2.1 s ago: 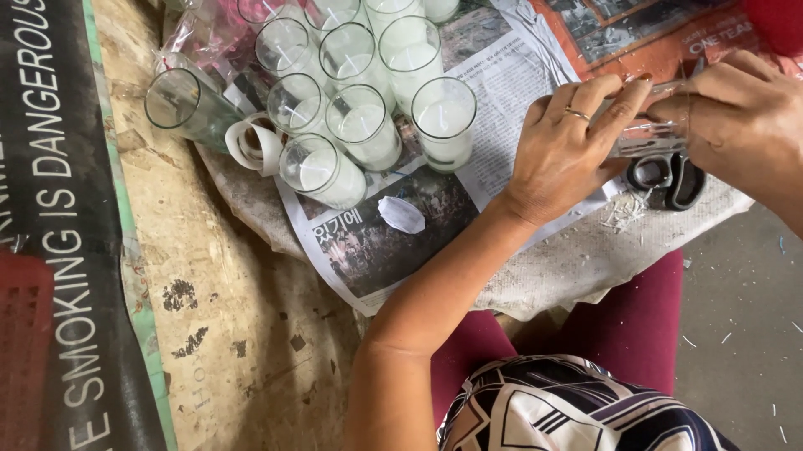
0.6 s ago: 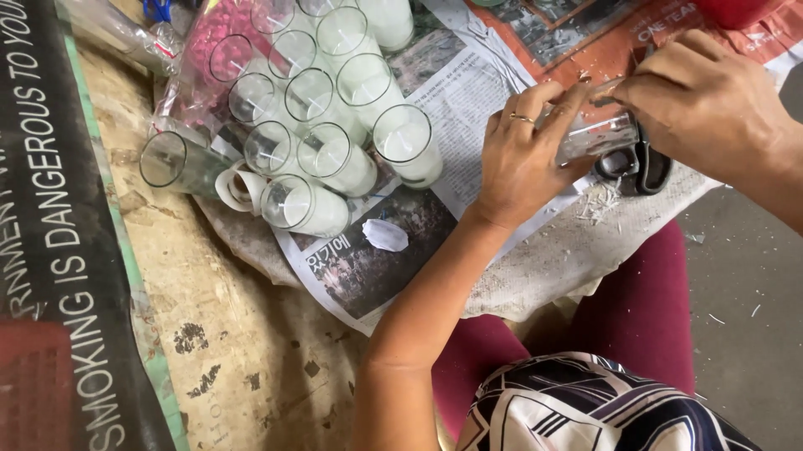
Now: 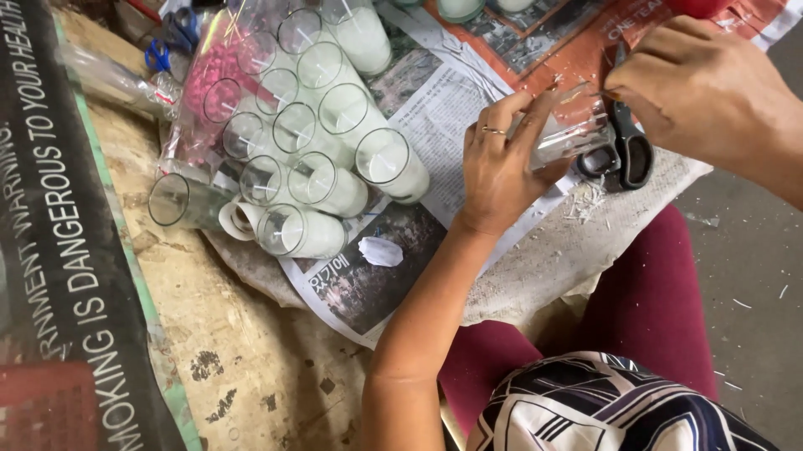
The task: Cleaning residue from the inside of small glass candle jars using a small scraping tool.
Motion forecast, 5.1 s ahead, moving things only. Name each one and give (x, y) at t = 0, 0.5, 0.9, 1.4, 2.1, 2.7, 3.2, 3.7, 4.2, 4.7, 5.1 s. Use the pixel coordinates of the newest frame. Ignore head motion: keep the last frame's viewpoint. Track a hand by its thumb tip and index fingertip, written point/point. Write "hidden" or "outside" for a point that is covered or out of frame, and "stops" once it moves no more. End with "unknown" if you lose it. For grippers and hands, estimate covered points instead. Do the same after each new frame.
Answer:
glass candle jar with white wax: (563, 127) (525, 113) (546, 128) (549, 127) (557, 131) stops
small metal scraping blade: (600, 94) (598, 93) (581, 92) (574, 103) (565, 105) (573, 108) (577, 115) (569, 115) (580, 125) stops
left hand: (579, 154)/(551, 91) (551, 146)/(498, 86) (545, 160)/(527, 98) (550, 161)/(527, 99) (578, 171)/(541, 95) (579, 171)/(542, 94) (583, 170)/(544, 95) (586, 172)/(542, 96) (583, 177)/(543, 96) (539, 146)/(544, 96) (513, 120)/(541, 93)
right hand: (628, 72)/(617, 84) (617, 70)/(619, 84) (593, 76)/(595, 84) (583, 82)/(589, 95) (580, 87)/(578, 101) (587, 80)/(581, 98) (594, 98)/(588, 109) (598, 98)/(585, 110) (595, 113)/(583, 120) (605, 104)/(590, 111) (595, 121)/(589, 112)

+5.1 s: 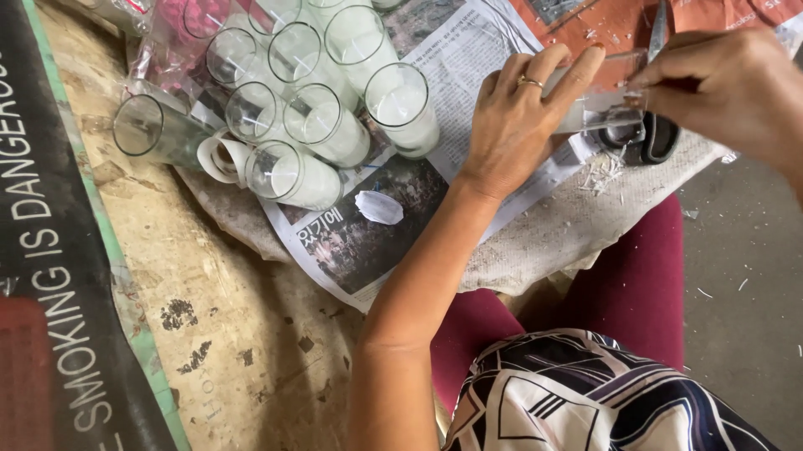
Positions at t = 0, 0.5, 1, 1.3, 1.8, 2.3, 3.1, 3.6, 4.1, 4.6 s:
glass candle jar with white wax: (597, 95) (550, 58) (547, 59) (557, 66) (590, 82) (590, 91) stops
small metal scraping blade: (622, 90) (673, 51) (666, 59) (665, 60) (616, 57) (601, 68) (597, 87) (590, 76) (599, 92) (594, 76)
left hand: (545, 80)/(590, 48) (545, 100)/(519, 16) (563, 107)/(521, 38) (573, 108)/(533, 40) (590, 119)/(570, 50) (585, 129)/(579, 52) (573, 126)/(577, 50) (580, 129)/(575, 52) (593, 126)/(578, 52) (585, 137)/(583, 53)
right hand: (637, 89)/(632, 79) (700, 50)/(696, 41) (691, 48)/(691, 45) (687, 49)/(685, 51) (640, 25)/(634, 48) (623, 32)/(623, 62) (637, 66)/(602, 77) (623, 48)/(604, 67) (613, 77)/(606, 85) (627, 41)/(610, 64)

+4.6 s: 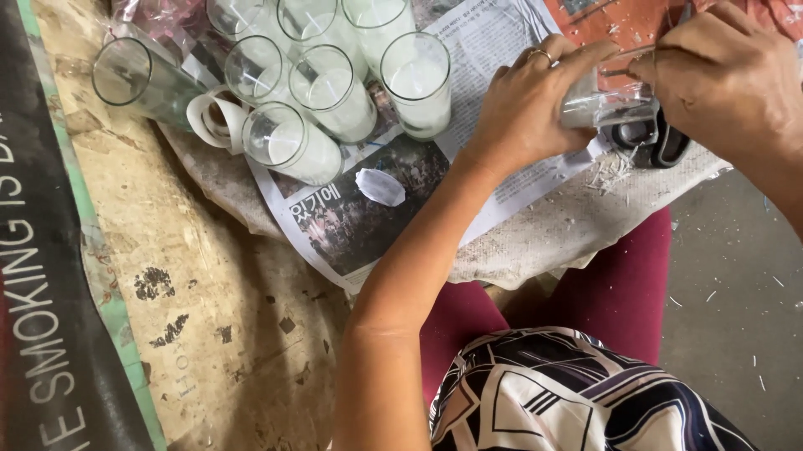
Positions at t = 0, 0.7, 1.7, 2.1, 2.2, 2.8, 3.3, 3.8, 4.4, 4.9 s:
glass candle jar with white wax: (609, 90) (609, 88) (614, 93) (618, 132) (611, 126) (617, 123) (657, 105) (659, 103) (658, 95) (541, 97)
small metal scraping blade: (615, 71) (619, 69) (725, 87) (682, 75) (682, 66) (715, 32) (690, 77) (673, 89) (686, 70) hidden
left hand: (596, 134)/(608, 46) (592, 131)/(608, 44) (606, 81)/(630, 64) (600, 93)/(653, 125) (594, 92)/(644, 121) (601, 108)/(623, 110) (650, 140)/(645, 62) (647, 143)/(645, 66) (640, 139)/(645, 62) (558, 126)/(600, 117)
right hand: (652, 38)/(633, 61) (655, 38)/(651, 64) (766, 66)/(746, 79) (724, 70)/(700, 90) (722, 62)/(699, 85) (756, 37)/(737, 39) (729, 57)/(712, 69) (735, 59)/(709, 77) (685, 88)/(702, 108) (674, 131)/(671, 132)

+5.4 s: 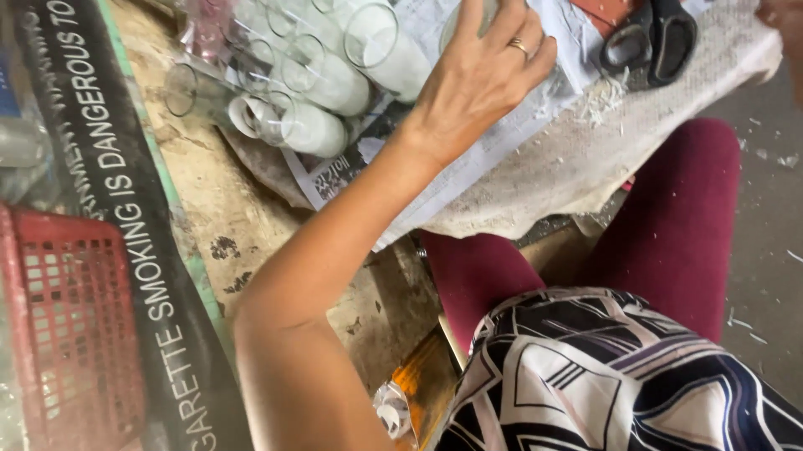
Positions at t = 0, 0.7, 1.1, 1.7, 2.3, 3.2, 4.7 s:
glass candle jar with white wax: (474, 23) (468, 34) (442, 49) (444, 66) (454, 75) (472, 78) (466, 93)
small metal scraping blade: hidden (657, 6) (553, 49) (556, 69) (553, 72) (549, 77) (560, 73)
left hand: (499, 50)/(531, 34) (494, 44)/(488, 17) (509, 37)/(513, 33) (529, 47)/(522, 34) (513, 48)/(529, 40) (489, 64)/(519, 45) (493, 65)/(529, 43)

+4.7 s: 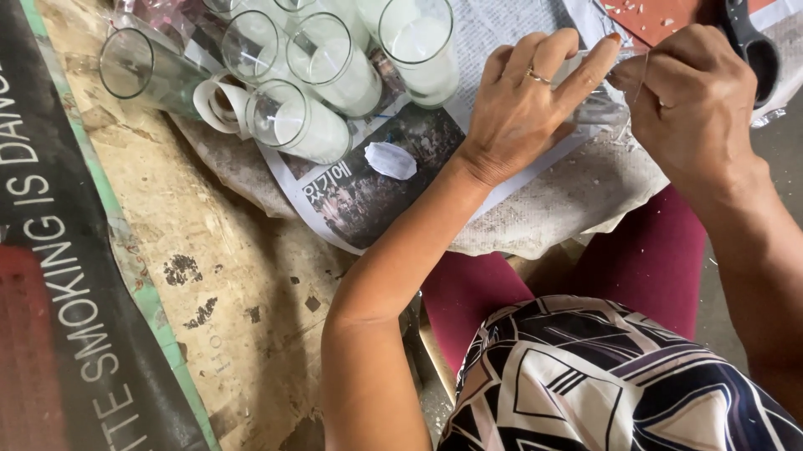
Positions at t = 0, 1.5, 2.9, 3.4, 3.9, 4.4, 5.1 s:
glass candle jar with white wax: (592, 90) outside outside outside stops
small metal scraping blade: (607, 78) (659, 72) (717, 66) outside outside outside outside
left hand: (550, 59)/(611, 39) outside outside outside (668, 63)/outside outside outside
right hand: (631, 57)/(626, 68) (665, 84)/(667, 84) (730, 67)/(722, 57) (743, 4)/(751, 1) outside outside outside

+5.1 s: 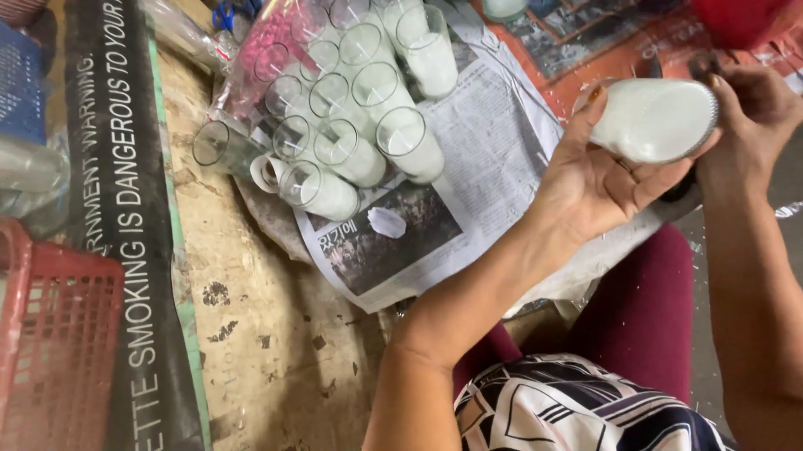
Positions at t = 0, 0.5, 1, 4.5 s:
small metal scraping blade: (704, 68) (659, 105) hidden hidden
glass candle jar with white wax: (650, 120) (537, 114) (537, 107) (470, 116)
left hand: (599, 85)/(655, 103) (493, 94)/(554, 102) (510, 108)/(539, 100) (544, 221)/(500, 154)
right hand: (710, 76)/(721, 76) (665, 102)/(658, 105) (736, 109)/(731, 104) (566, 112)/(561, 123)

